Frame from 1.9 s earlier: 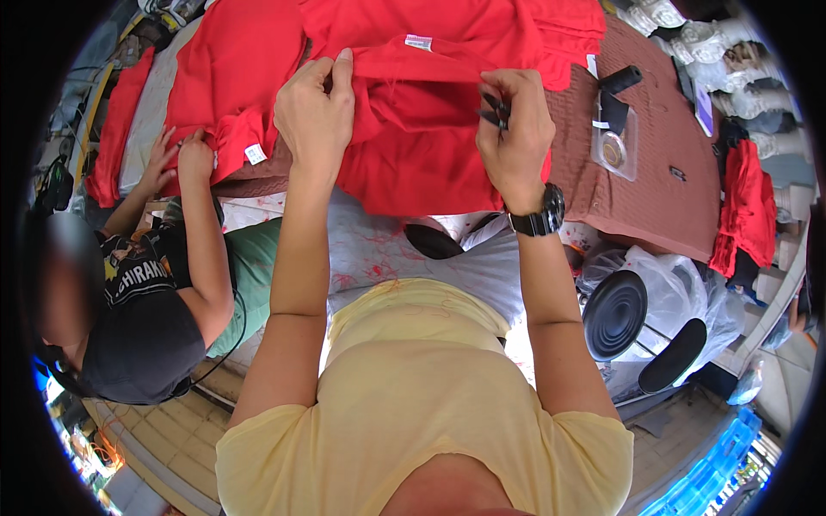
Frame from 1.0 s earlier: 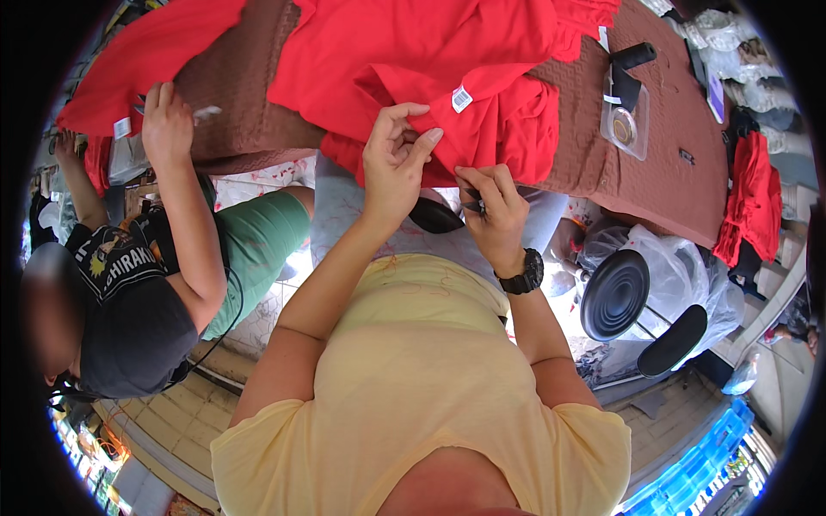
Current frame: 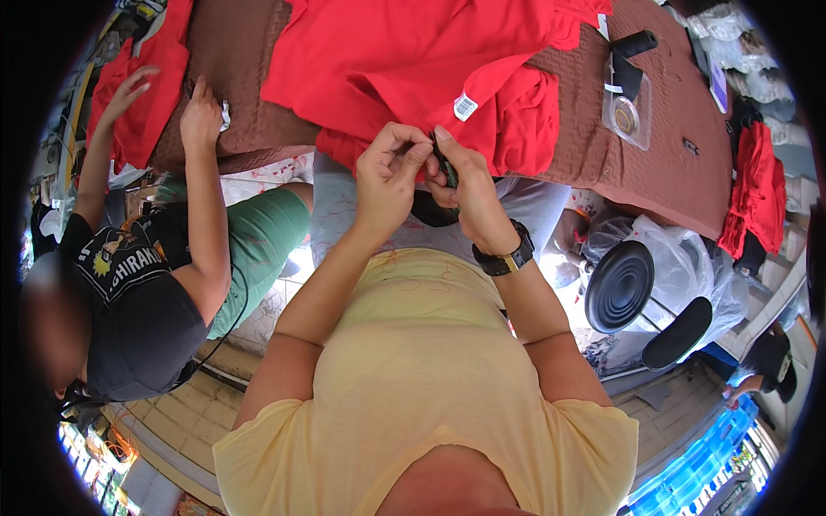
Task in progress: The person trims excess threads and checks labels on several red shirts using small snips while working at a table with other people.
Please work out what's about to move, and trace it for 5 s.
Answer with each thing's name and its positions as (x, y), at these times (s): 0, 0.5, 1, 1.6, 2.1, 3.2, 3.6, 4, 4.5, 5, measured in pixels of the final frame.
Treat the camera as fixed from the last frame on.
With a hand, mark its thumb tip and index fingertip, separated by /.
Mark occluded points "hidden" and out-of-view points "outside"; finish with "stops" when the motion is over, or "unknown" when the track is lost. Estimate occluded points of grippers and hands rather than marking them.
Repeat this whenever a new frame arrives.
red shirt: (403, 54) (404, 56) (407, 58) (406, 57) (406, 60) (408, 55) (409, 58) (408, 57) (410, 55) (421, 48)
small black thread snips: (445, 165) (467, 173) (472, 168) (438, 166) (446, 170) (479, 141) (452, 172) (457, 168) (476, 176) (538, 132)
left hand: (429, 143)/(426, 143) (431, 143)/(417, 125) (426, 134)/(421, 128) (413, 132)/(413, 134) (421, 140)/(411, 137) (445, 142)/(438, 129) (430, 137)/(429, 135) (430, 140)/(428, 139) (430, 134)/(414, 117) (458, 100)/(467, 94)
right hand: (444, 128)/(438, 173) (461, 146)/(458, 171) (454, 158)/(461, 149) (446, 142)/(426, 180) (446, 146)/(437, 180) (457, 127)/(456, 130) (459, 142)/(437, 181) (454, 132)/(446, 175) (450, 163)/(468, 139) (520, 110)/(510, 127)

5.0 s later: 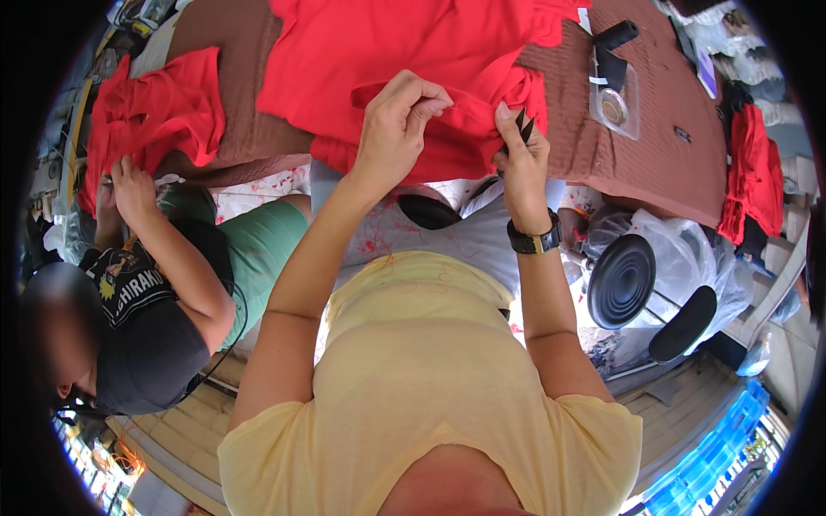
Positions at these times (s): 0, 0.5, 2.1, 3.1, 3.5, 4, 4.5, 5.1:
red shirt: (400, 54) (410, 51) (401, 66) (404, 63) (404, 69) (428, 69) (423, 58) (413, 60)
small black thread snips: (523, 129) (527, 130) hidden (477, 149) (535, 151) (558, 101) (581, 93) (457, 158)
left hand: (440, 103)/(448, 96) (460, 105)/(461, 105) (457, 124)/(456, 126) (462, 130)/(461, 132) (447, 209)/(452, 197) (382, 44)/(381, 29) (341, 86)/(356, 68) (385, 76)/(380, 72)
right hand: (503, 108)/(495, 126) (511, 109)/(513, 138) (487, 131)/(485, 144) (486, 127)/(467, 166) (535, 119)/(512, 145) (527, 85)/(533, 91) (540, 84)/(554, 79) (448, 172)/(448, 162)

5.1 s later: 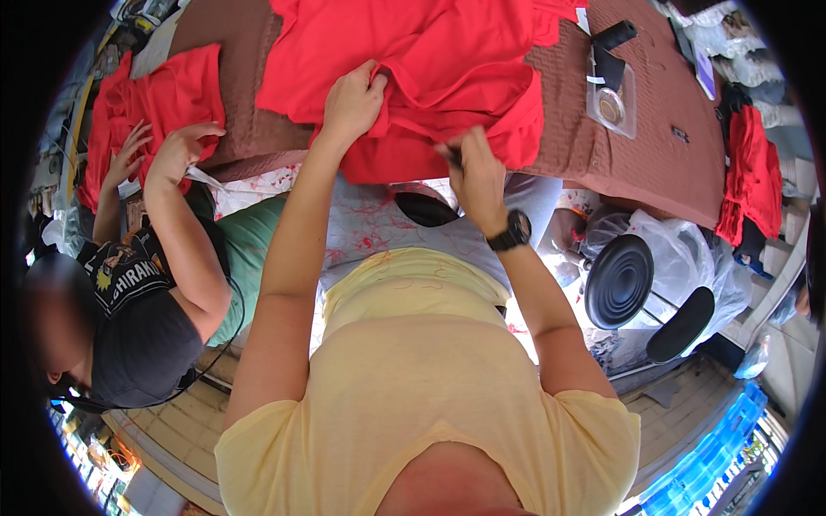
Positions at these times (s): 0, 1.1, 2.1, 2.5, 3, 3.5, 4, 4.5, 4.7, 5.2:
red shirt: (410, 58) (419, 34) (419, 65) (425, 70) (427, 73) (425, 72) (424, 73) stops
small black thread snips: (453, 155) (608, 79) (456, 124) (449, 138) (420, 134) (408, 135) (439, 129) (428, 145) (415, 145) (410, 145)
left hand: (383, 74)/(378, 70) (314, 114)/(312, 95) (378, 145)/(381, 131) (398, 133)/(386, 129) (388, 138)/(385, 136) (390, 134)/(390, 133) (390, 140)/(388, 137) (395, 149)/(391, 146) stops
right hand: (444, 169)/(444, 159) (590, 70)/(592, 59) (434, 141)/(434, 111) (420, 146)/(436, 123) (418, 140)/(425, 132) (412, 138)/(417, 135) (426, 125)/(436, 124) (423, 147)/(430, 140) (419, 149)/(426, 143) (415, 147)/(423, 142)

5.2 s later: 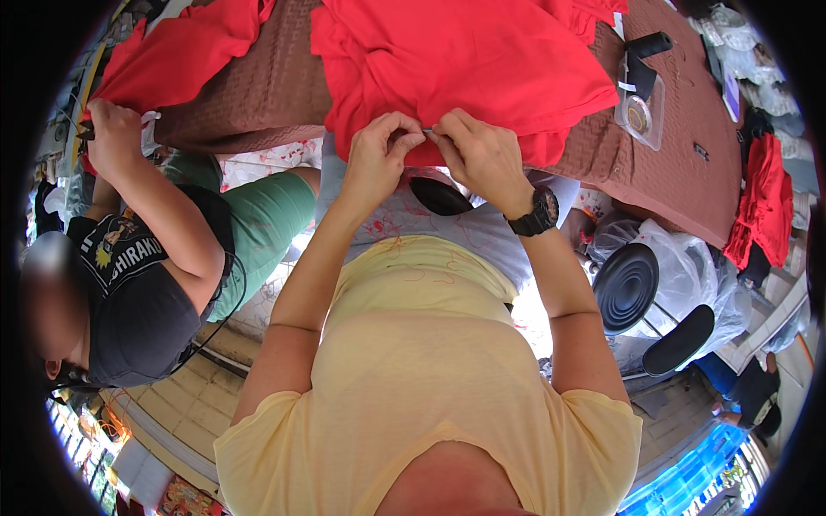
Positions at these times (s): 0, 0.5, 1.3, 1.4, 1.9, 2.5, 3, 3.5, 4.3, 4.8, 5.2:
red shirt: (454, 64) (454, 71) (447, 79) (445, 79) (448, 54) (451, 41) stops
small black thread snips: (436, 133) (471, 145) (517, 149) (541, 123) (452, 92) (440, 72) (444, 74) (443, 77) (419, 69) (413, 72) (435, 75)
left hand: (418, 139)/(417, 136) (409, 167)/(403, 138) (350, 159)/(337, 162) (334, 140)/(329, 141) (347, 95)/(335, 63) (396, 87)/(385, 62) (389, 63)/(385, 58) (382, 62)/(388, 53) (381, 60)/(381, 58) stops
right hand: (441, 135)/(450, 132) (470, 158)/(468, 135) (494, 144)/(499, 129) (495, 115)/(506, 98) (443, 101)/(453, 91) (423, 81)/(433, 63) (423, 84)/(431, 61) (423, 85)/(434, 62) (410, 75)/(420, 68) (406, 72)/(411, 67) (417, 75)/(428, 71)

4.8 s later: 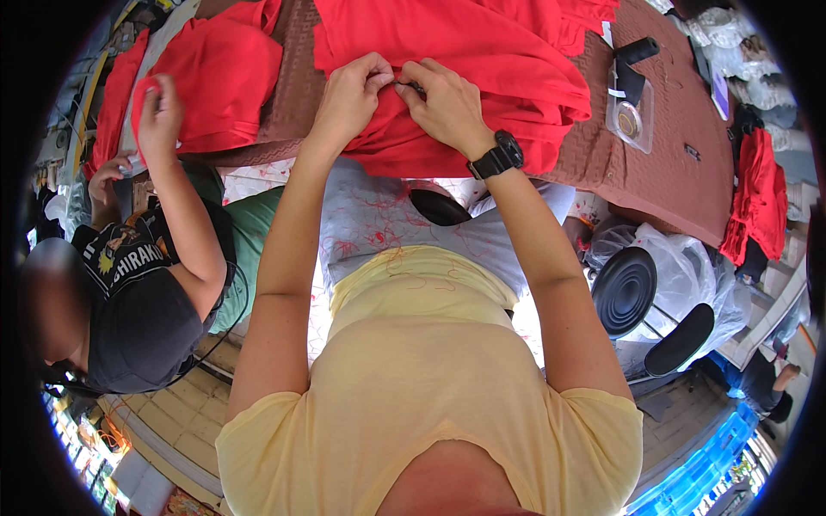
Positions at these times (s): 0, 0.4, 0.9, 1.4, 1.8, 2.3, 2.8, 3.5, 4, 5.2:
red shirt: (445, 54) (445, 56) (444, 56) (445, 57) (445, 58) (444, 57) (445, 57) (434, 59) (425, 77) (303, 69)
small black thread snips: (412, 85) (432, 88) (418, 87) (445, 80) (446, 81) (445, 90) (429, 94) (509, 77) (553, 108) hidden
left hand: (383, 73)/(381, 71) (382, 74)/(383, 77) (382, 75)/(386, 78) (397, 107)/(390, 105) (405, 106)/(393, 108) (385, 90)/(384, 95) (384, 85)/(385, 91) (377, 107)/(361, 95) (333, 232)/(347, 204) (165, 70)/(186, 44)
right hand: (405, 85)/(410, 81) (416, 88)/(425, 84) (406, 87)/(411, 82) (428, 75)/(429, 77) (434, 77)/(431, 79) (424, 88)/(425, 86) (415, 101)/(419, 91) (510, 87)/(512, 66) (507, 113)/(518, 104) unknown

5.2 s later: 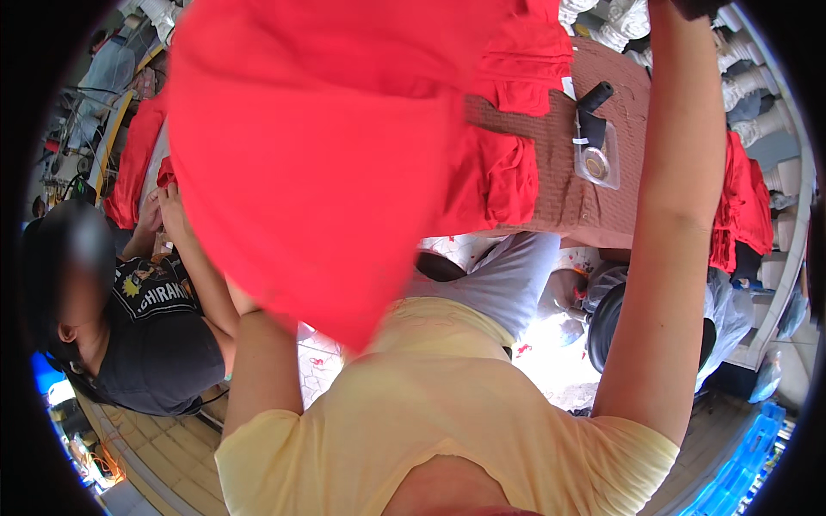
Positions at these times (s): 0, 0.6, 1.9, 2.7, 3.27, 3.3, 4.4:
red shirt: (323, 142) (455, 104) (450, 19) hidden hidden hidden hidden
red shirt: (488, 181) (488, 181) (488, 181) (462, 67) (447, 143) (448, 143) (457, 141)
small black thread snips: hidden (653, 42) hidden (616, 90) (556, 185) (551, 188) (530, 195)
left hand: (218, 125)/(231, 107) (267, 56)/(286, 49) unknown
right hand: outside outside/(641, 5) outside (570, 83)/(583, 83) (548, 186)/(549, 177) (543, 190)/(544, 181) (506, 180)/(502, 178)

